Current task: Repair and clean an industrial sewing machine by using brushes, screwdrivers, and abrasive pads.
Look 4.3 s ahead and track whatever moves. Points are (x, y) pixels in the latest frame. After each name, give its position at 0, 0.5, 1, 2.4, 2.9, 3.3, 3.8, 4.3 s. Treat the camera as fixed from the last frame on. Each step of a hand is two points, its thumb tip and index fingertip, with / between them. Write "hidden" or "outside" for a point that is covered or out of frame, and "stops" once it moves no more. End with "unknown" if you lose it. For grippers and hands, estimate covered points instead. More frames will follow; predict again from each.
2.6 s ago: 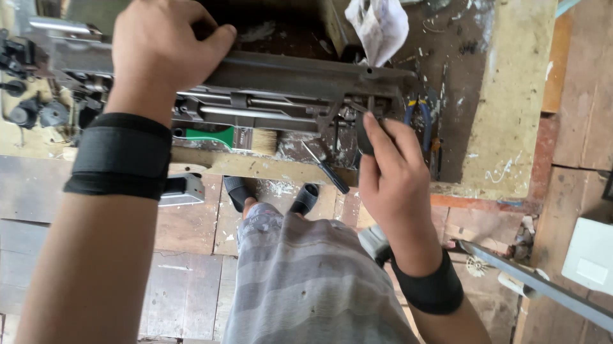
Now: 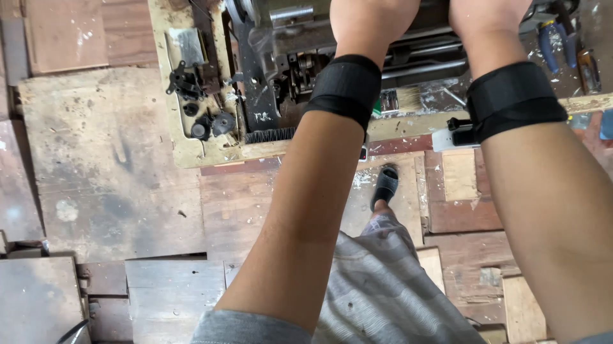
dark gray abrasive pad: hidden hidden hidden (409, 60) (384, 59) (354, 53) (403, 47) (271, 89)

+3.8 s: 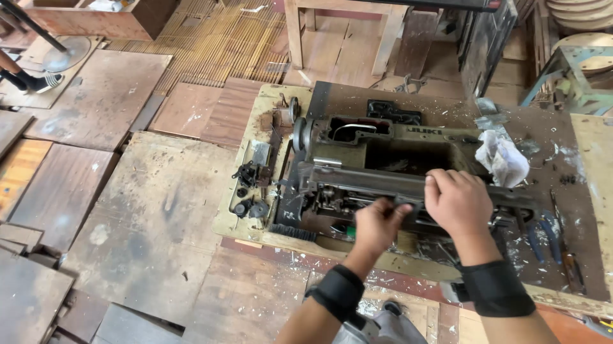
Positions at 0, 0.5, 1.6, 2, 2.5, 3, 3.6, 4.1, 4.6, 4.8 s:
dark gray abrasive pad: (406, 205) (298, 203) (296, 168) (311, 169) hidden hidden hidden hidden (352, 273) (366, 335)
left hand: (405, 206)/(394, 213) (302, 201)/(302, 192) (292, 181)/(291, 162) (299, 179)/(307, 159) (299, 175)/(312, 156) (304, 172)/(319, 154) (315, 163)/(328, 152) (320, 162)/(331, 156) (342, 268)/(348, 264) (358, 328)/(368, 325)
right hand: (432, 179)/(434, 179) (430, 193)/(431, 188) (453, 168)/(459, 172) (444, 169)/(451, 174) (440, 168)/(445, 174) (450, 166)/(453, 173) (454, 173)/(455, 181) (468, 178)/(465, 183) unknown

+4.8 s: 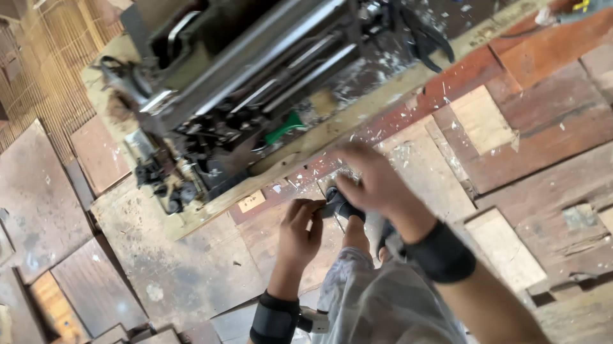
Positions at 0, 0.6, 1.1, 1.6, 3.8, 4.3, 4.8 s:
dark gray abrasive pad: (327, 209) (431, 206) (436, 213) (438, 217) outside outside outside
black-handled screwdriver: (312, 92) (312, 92) (312, 92) hidden (403, 1) (398, 4) hidden
left hand: (317, 211)/(321, 201) (390, 203)/(382, 192) (376, 188)/(367, 177) (383, 196)/(381, 193) unknown
right hand: (337, 170)/(328, 153) (438, 206)/(438, 202) (444, 211)/(440, 208) (449, 217)/(442, 212) outside outside outside

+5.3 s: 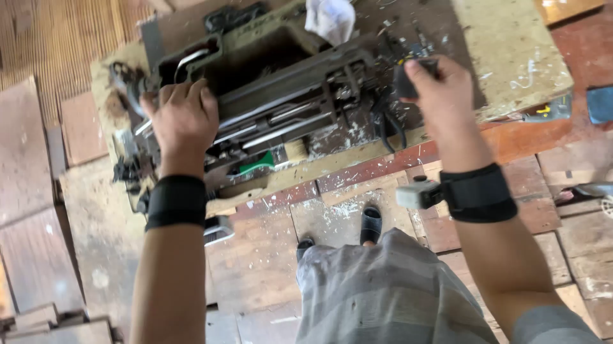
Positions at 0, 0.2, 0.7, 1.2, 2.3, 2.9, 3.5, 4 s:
dark gray abrasive pad: (410, 80) (394, 68) hidden hidden hidden hidden hidden hidden
left hand: (207, 86)/(205, 91) (221, 87)/(220, 80) (225, 98)/(217, 98) (243, 107)/(221, 104) (243, 104)/(222, 107) (244, 103)/(223, 105) (189, 112)/(179, 90) (177, 127)/(177, 113)
right hand: (411, 65)/(412, 67) (391, 62)/(394, 58) (363, 83)/(355, 64) (358, 71)/(350, 54) (359, 72)/(347, 55) (355, 77)/(341, 63) (327, 96)/(318, 83) (285, 124)/(272, 106)

